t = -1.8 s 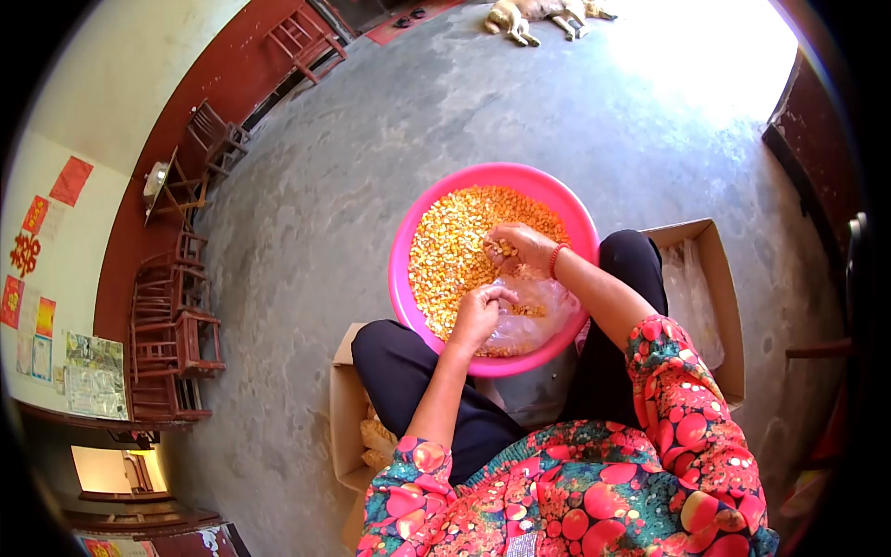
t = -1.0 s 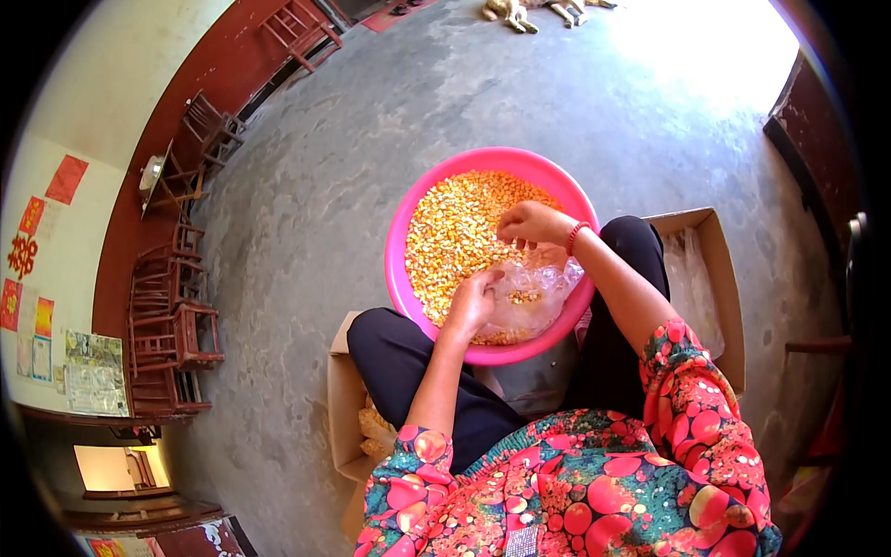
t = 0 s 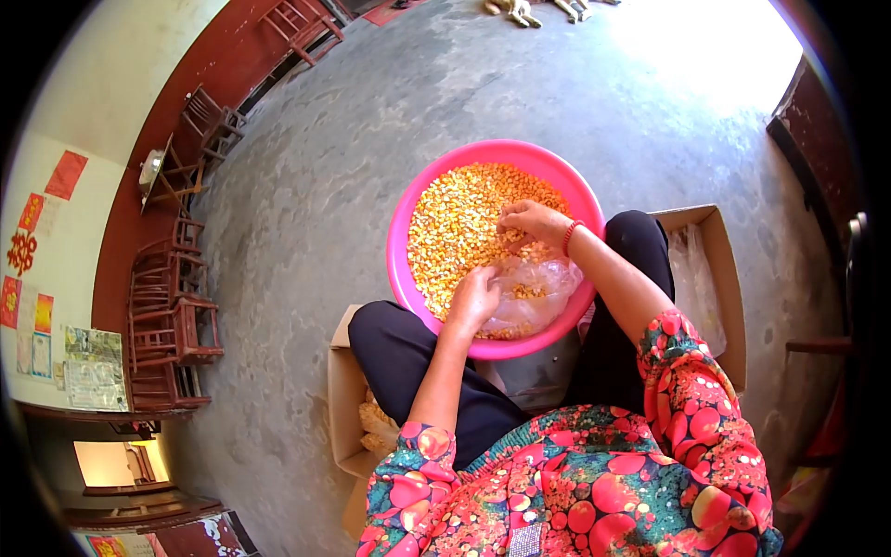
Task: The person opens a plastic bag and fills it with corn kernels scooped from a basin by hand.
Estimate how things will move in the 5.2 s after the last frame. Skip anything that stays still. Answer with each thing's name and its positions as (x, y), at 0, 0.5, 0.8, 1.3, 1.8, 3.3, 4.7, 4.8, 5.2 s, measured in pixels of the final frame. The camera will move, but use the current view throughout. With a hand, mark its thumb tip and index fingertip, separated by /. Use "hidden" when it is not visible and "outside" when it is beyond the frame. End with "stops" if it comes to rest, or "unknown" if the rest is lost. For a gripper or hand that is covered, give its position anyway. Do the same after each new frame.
left hand: (496, 284)/(498, 270) (489, 281)/(499, 259) (484, 283)/(496, 261) (468, 276)/(482, 265) (480, 279)/(498, 263) (504, 281)/(515, 279) (517, 291)/(520, 282) (517, 291)/(521, 283) (508, 284)/(510, 277)
right hand: (501, 222)/(497, 231) (541, 241)/(538, 240) (533, 236)/(535, 233) (539, 223)/(537, 224) (546, 228)/(538, 226) (503, 215)/(498, 220) (496, 235)/(503, 228) (494, 238)/(501, 230) (496, 221)/(489, 224)

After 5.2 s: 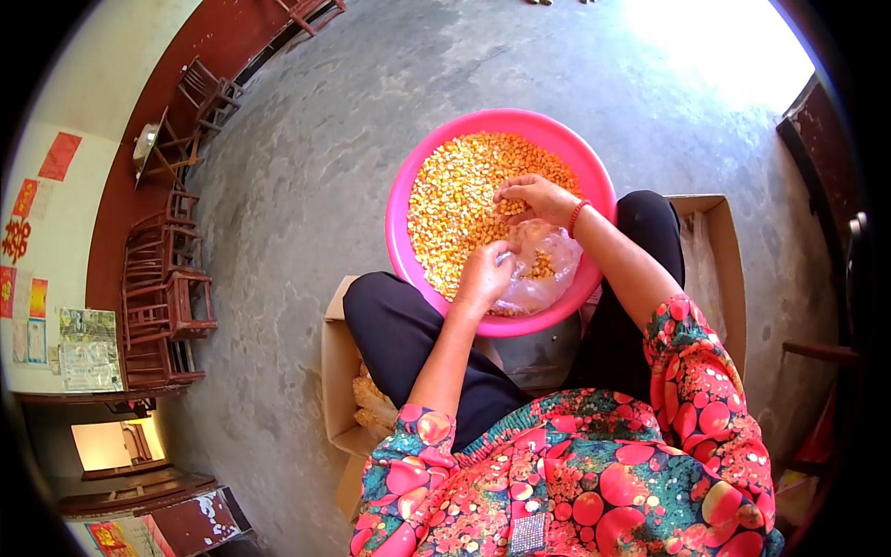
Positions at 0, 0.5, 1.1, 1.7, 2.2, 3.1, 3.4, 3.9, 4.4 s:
handful of yellow corn kernels: (511, 209) (520, 245) (515, 226) (511, 209) (517, 207) (531, 257) (522, 238) (511, 213) (517, 203)
left hand: (513, 259)/(516, 251) (498, 246)/(499, 243) (526, 260)/(530, 258) (533, 267)/(534, 267) (524, 262)/(528, 260) (494, 249)/(500, 242) (506, 252)/(514, 247) (518, 261)/(524, 256) (509, 258)/(515, 252)
right hand: (503, 193)/(496, 196) (506, 231)/(500, 242) (531, 180)/(529, 179) (503, 198)/(501, 203) (509, 195)/(505, 198) (513, 253)/(511, 264) (516, 185)/(511, 195) (501, 212)/(503, 211) (507, 206)/(502, 204)

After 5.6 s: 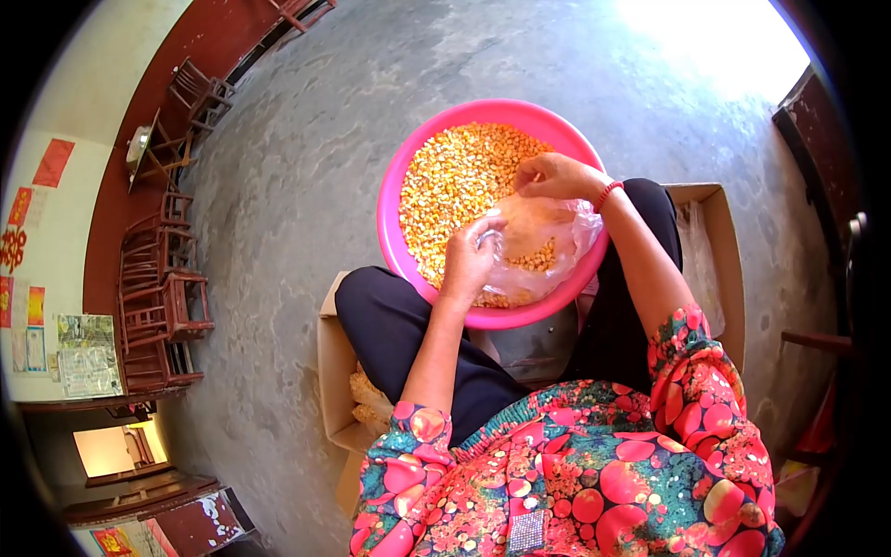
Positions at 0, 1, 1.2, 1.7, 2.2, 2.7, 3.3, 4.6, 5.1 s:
clear plastic bag: (535, 249) (538, 260) (534, 259) (532, 258) (551, 260) (549, 269) (539, 260) (506, 239) (503, 250)
handful of yellow corn kernels: hidden (506, 201) (511, 209) (527, 255) (516, 229) (506, 208) (512, 203) hidden hidden
left hand: (493, 237)/(502, 223) (508, 252)/(514, 242) (491, 243)/(497, 230) (495, 242)/(503, 231) (526, 280)/(543, 279) (535, 277)/(545, 273) (504, 253)/(513, 244) (431, 231)/(428, 216) (418, 261)/(402, 236)
right hand: (527, 194)/(524, 191) (502, 192)/(493, 196) (503, 196)/(498, 206) (511, 214)/(506, 223) (520, 191)/(514, 190) (498, 216)/(498, 213) (504, 186)/(492, 197) (539, 161)/(535, 154) (569, 186)/(568, 179)

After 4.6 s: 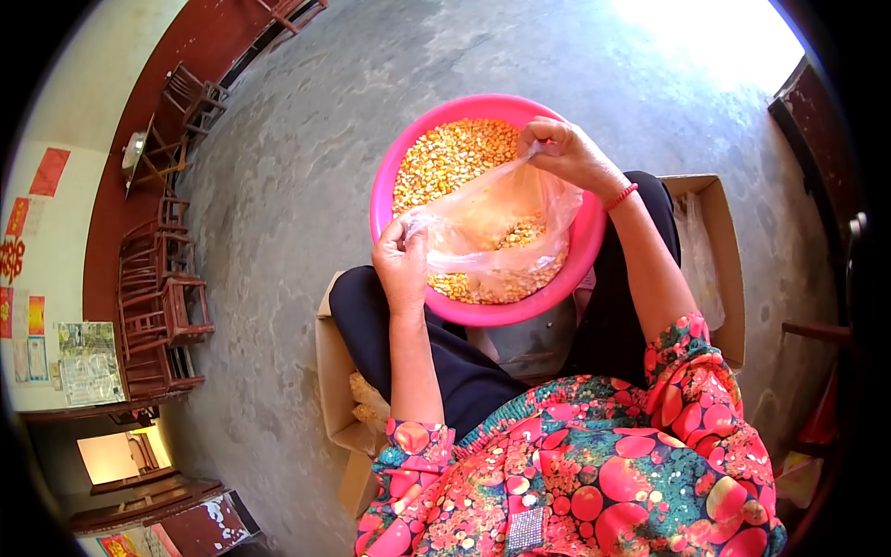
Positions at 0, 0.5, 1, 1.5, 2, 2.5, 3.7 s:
clear plastic bag: (498, 234) (495, 245) (495, 296) (499, 350) (479, 326) (453, 242) (468, 266)
left hand: (423, 228)/(420, 213) (410, 258)/(393, 234) (406, 287)/(372, 243) (465, 330)/(397, 271) (530, 286)/(509, 251) (474, 255)/(474, 237) (535, 289)/(492, 243)
right hand: (529, 155)/(525, 148) (559, 179)/(558, 172) (589, 211)/(568, 181) (502, 320)/(495, 321) (476, 386)/(446, 375) (492, 285)/(491, 240) (465, 283)/(464, 252)

